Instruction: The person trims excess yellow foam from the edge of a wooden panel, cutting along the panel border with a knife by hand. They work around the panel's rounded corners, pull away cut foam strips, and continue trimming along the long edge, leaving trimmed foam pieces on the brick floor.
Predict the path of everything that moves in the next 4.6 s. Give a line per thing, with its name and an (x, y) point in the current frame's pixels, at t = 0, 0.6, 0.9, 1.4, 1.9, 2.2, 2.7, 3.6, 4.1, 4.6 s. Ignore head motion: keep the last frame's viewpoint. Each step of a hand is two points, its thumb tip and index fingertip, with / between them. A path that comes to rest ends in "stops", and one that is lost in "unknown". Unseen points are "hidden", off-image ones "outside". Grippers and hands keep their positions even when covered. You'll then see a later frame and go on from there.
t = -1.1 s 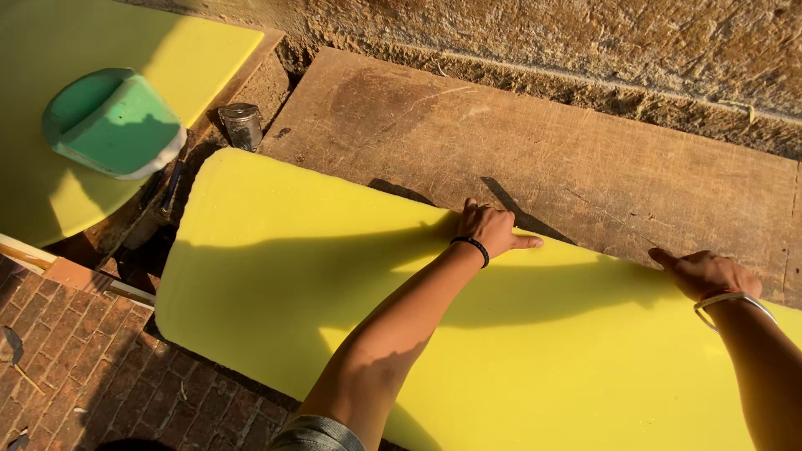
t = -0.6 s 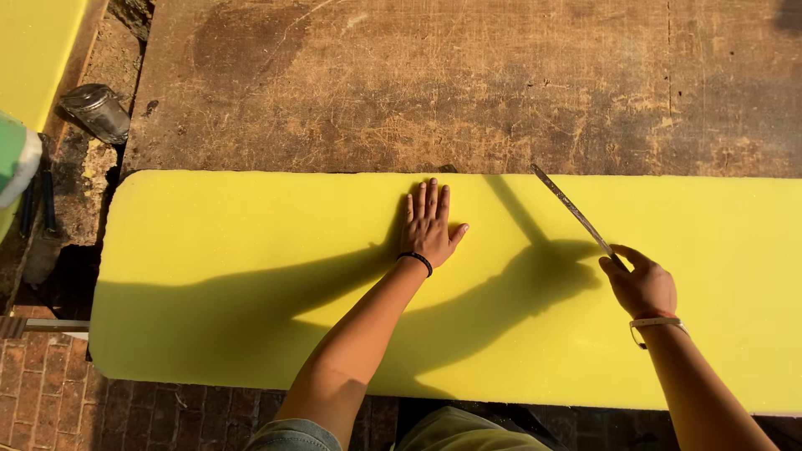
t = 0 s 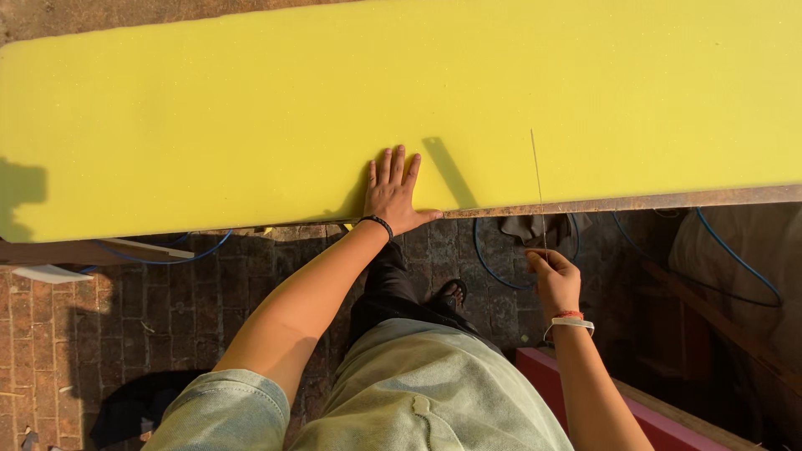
long yellow foam-covered panel: (445, 106) (433, 83) (414, 101) (433, 156) (425, 174) (444, 192) (443, 79) stops
long thin metal cutting blade: (539, 194) (530, 216) (526, 177) (522, 119) (567, 219) (578, 245) (636, 219) (310, 147) (149, 204) (102, 119)
left hand: (437, 214)/(414, 153) (422, 228)/(410, 172) (409, 205)/(394, 166) (402, 73)/(378, 29) (444, 54)/(410, 40) (466, 79)/(432, 59) (451, 154)/(444, 108) (258, 318)/(251, 320) (138, 377)/(162, 370) (57, 324)/(94, 313)
right hand: (532, 255)/(526, 254) (528, 275)/(520, 274) (512, 233)/(503, 232) (493, 175)/(484, 174) (515, 241)/(509, 234) (528, 265)/(522, 256) (579, 257)/(574, 250) (361, 198)/(359, 178) (210, 251)/(214, 230) (140, 175)/(149, 144)

